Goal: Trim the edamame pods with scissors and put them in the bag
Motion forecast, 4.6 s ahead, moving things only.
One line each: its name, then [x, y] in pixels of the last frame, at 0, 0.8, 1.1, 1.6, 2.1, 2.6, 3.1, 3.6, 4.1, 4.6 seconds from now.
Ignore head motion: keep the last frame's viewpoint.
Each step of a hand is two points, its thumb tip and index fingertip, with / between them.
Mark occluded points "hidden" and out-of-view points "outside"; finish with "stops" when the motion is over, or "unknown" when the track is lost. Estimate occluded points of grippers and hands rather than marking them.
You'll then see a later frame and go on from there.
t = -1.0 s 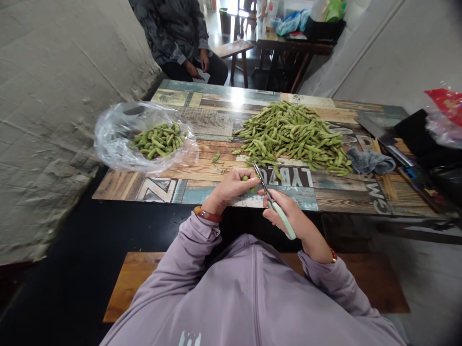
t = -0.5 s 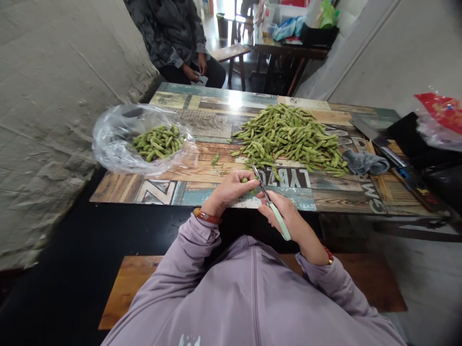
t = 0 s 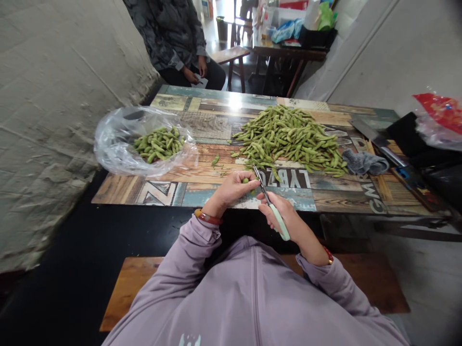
scissors with pale green handles: [271, 204] [267, 202] [263, 202] [262, 203] [262, 203] [261, 202] [277, 193] [285, 184] [282, 186] [273, 203]
small handful of green edamame pods: [246, 181] [238, 174] [236, 177] [236, 177] [236, 177] [236, 177] [237, 181] [244, 171] [245, 169] [239, 174]
left hand: [262, 182]/[250, 191] [252, 172]/[244, 176] [251, 174]/[243, 179] [250, 174]/[242, 179] [250, 175]/[242, 180] [250, 175]/[242, 180] [242, 168]/[238, 174] [254, 173]/[251, 175] [260, 172]/[252, 173] [255, 175]/[250, 173]
right hand: [258, 206]/[257, 201] [258, 204]/[253, 198] [253, 204]/[250, 199] [254, 207]/[249, 200] [254, 205]/[249, 200] [252, 203]/[249, 202] [272, 189]/[262, 189] [288, 179]/[272, 181] [282, 186]/[269, 184] [264, 206]/[258, 197]

